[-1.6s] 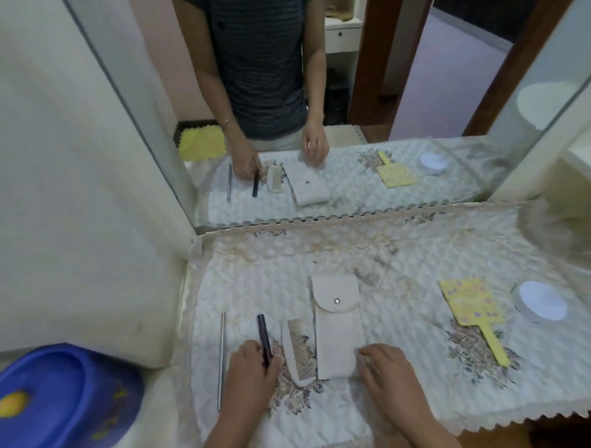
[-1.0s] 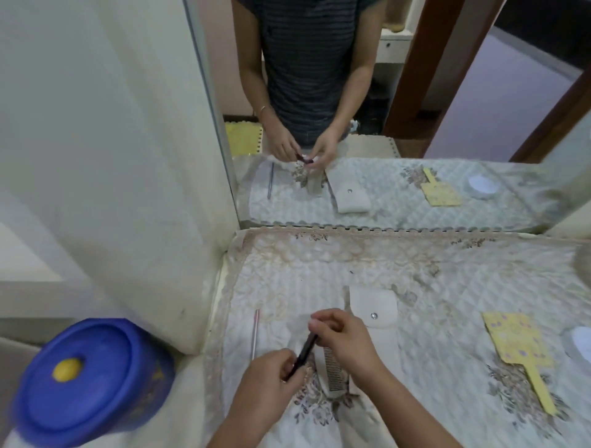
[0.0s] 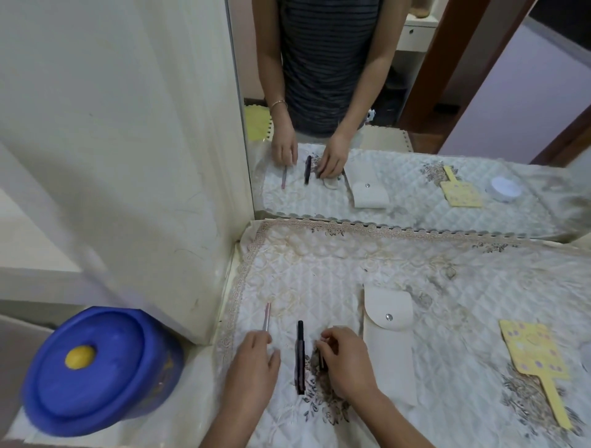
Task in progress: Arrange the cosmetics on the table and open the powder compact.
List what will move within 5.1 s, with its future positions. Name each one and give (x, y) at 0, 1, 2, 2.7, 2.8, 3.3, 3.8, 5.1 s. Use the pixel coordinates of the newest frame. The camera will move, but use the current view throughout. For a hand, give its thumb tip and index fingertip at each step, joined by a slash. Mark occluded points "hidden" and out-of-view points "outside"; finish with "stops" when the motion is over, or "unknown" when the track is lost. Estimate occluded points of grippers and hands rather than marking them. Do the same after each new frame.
thin silver cosmetic pencil: (265, 336) (289, 362) (287, 368) (292, 364) stops
small silver pencil cap: (268, 312) (363, 289) (310, 355) stops
white comb: (344, 366) (344, 366) hidden (334, 362) (347, 352) stops
white snap pouch: (390, 345) (390, 345) (390, 345) (390, 345) (390, 345) (394, 342) (425, 350) (445, 415)
bunch of silver makeup brushes: hidden hidden hidden hidden hidden hidden (482, 299) outside
left hand: (279, 345)/(276, 343) (288, 370)/(294, 376) (286, 347)/(286, 337) (291, 347)/(292, 334) (295, 342)/(295, 326) (390, 340)/(367, 305) (414, 344)/(382, 308) (403, 319)/(412, 355)
right hand: (319, 333)/(319, 329) (367, 283)/(362, 287) (320, 350)/(321, 336) (337, 356)/(339, 333) (358, 348)/(357, 331) (398, 334)/(394, 320) (427, 268)/(439, 287) (424, 370)/(451, 380)

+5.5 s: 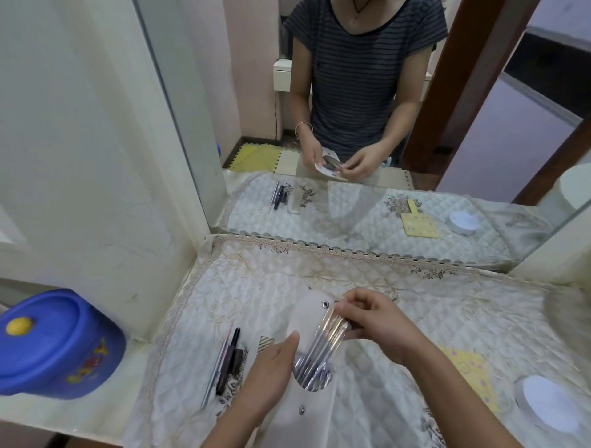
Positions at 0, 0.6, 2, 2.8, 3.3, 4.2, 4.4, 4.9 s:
white snap pouch: (300, 413) (281, 418) (296, 404) (313, 391) (335, 401) (333, 392) (332, 393) (325, 384)
bunch of silver makeup brushes: (322, 345) (339, 310) (285, 332) (285, 332) (285, 332) (297, 378) (295, 381) (291, 380)
left hand: (295, 328)/(322, 369) (268, 335)/(279, 361) (301, 361)/(313, 360) (325, 356)/(330, 346) (344, 370)/(339, 353) (292, 379)/(292, 344) (291, 379)/(293, 342) (300, 400)/(299, 356)
right hand: (332, 308)/(335, 309) (351, 276)/(355, 276) (300, 341)/(291, 340) (324, 357)/(319, 347) (340, 381)/(337, 370) (330, 386)/(361, 346) (309, 409)/(355, 353) (313, 407)/(345, 351)

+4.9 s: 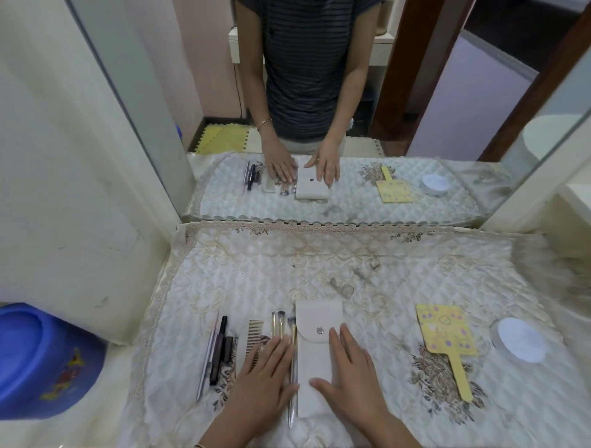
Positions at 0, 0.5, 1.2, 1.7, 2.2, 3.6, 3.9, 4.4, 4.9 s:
yellow hand mirror: (447, 334) (447, 334) (456, 331) (408, 340) (366, 340) (377, 340) stops
round white powder compact: (520, 340) (520, 340) (544, 342) (501, 351) (467, 355) (541, 356) (540, 378) (463, 362) (438, 352)
left hand: (296, 376)/(291, 334) (323, 375)/(324, 360) (481, 358)/(464, 342) (413, 384)/(419, 330) (373, 381)/(370, 347) (563, 353)/(510, 325) (512, 354)/(527, 362) (461, 352)/(428, 347) (451, 383)/(411, 345)
right hand: (310, 380)/(334, 322) (379, 394)/(376, 371) (518, 355)/(527, 319) (476, 361)/(474, 321) (453, 375)/(442, 326) (531, 391)/(503, 315) (545, 402)/(502, 332) (458, 299)/(481, 329) (434, 294)/(438, 313)

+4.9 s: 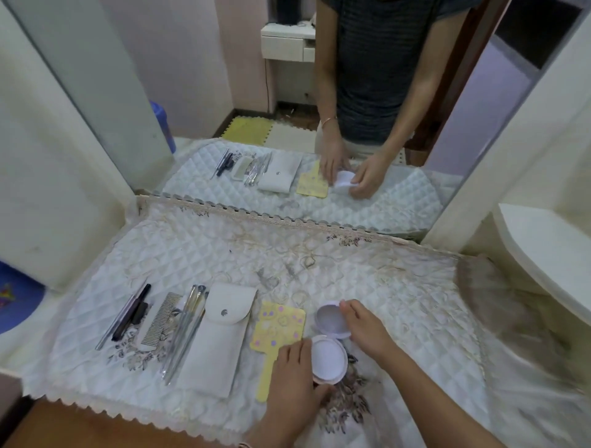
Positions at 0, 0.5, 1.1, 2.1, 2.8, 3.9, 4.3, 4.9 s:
black cosmetic pencil: (132, 312) (132, 312) (132, 312) (132, 312) (132, 312) (142, 312) (142, 313) (149, 318)
short black pencil cap: (139, 313) (139, 313) (139, 313) (139, 313) (139, 313) (139, 313) (144, 318) (152, 325)
thin silver cosmetic pencil: (120, 317) (120, 317) (120, 317) (120, 317) (120, 317) (135, 302) (130, 317) (139, 312)
white comb: (159, 321) (159, 321) (159, 321) (159, 321) (159, 321) (177, 314) (175, 304) (176, 307)
left hand: (336, 391)/(312, 346) (336, 390)/(313, 351) (244, 352)/(234, 319) (196, 353)/(203, 328) (182, 357)/(191, 324) (128, 319)/(146, 317) (125, 314)/(144, 313) (130, 322)/(148, 312)
right hand: (341, 299)/(341, 319) (346, 301)/(336, 312) (318, 380)/(332, 337) (308, 380)/(333, 366) (203, 396)/(220, 351) (137, 352)/(164, 336) (114, 340)/(139, 315) (133, 354)/(148, 318)

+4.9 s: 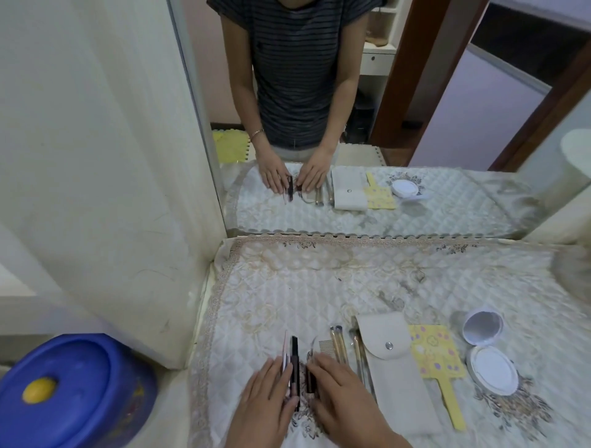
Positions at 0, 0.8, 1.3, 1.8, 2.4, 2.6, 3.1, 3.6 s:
black cosmetic pencil: (295, 373) (303, 370) (301, 375) (304, 360) (303, 371) stops
thin silver cosmetic pencil: (284, 369) (292, 358) (291, 364) (292, 362) (298, 381) stops
white comb: (324, 354) (326, 373) (326, 371) (331, 378) stops
round white powder compact: (492, 367) (492, 367) (492, 367) (492, 367) (492, 367) (492, 367) (489, 366) (477, 374)
left hand: (291, 384)/(287, 366) (302, 383)/(304, 348) (315, 395)/(303, 356) (328, 389)/(323, 348) (405, 405)/(390, 352) (408, 399)/(384, 365) (432, 405)/(421, 364) (434, 420)/(415, 369)
right hand: (309, 419)/(303, 374) (333, 386)/(333, 363) (324, 420)/(323, 382) (391, 383)/(391, 369) (442, 370)/(429, 359) (436, 377)/(423, 362) (475, 379)/(487, 349) (476, 400)/(473, 362)

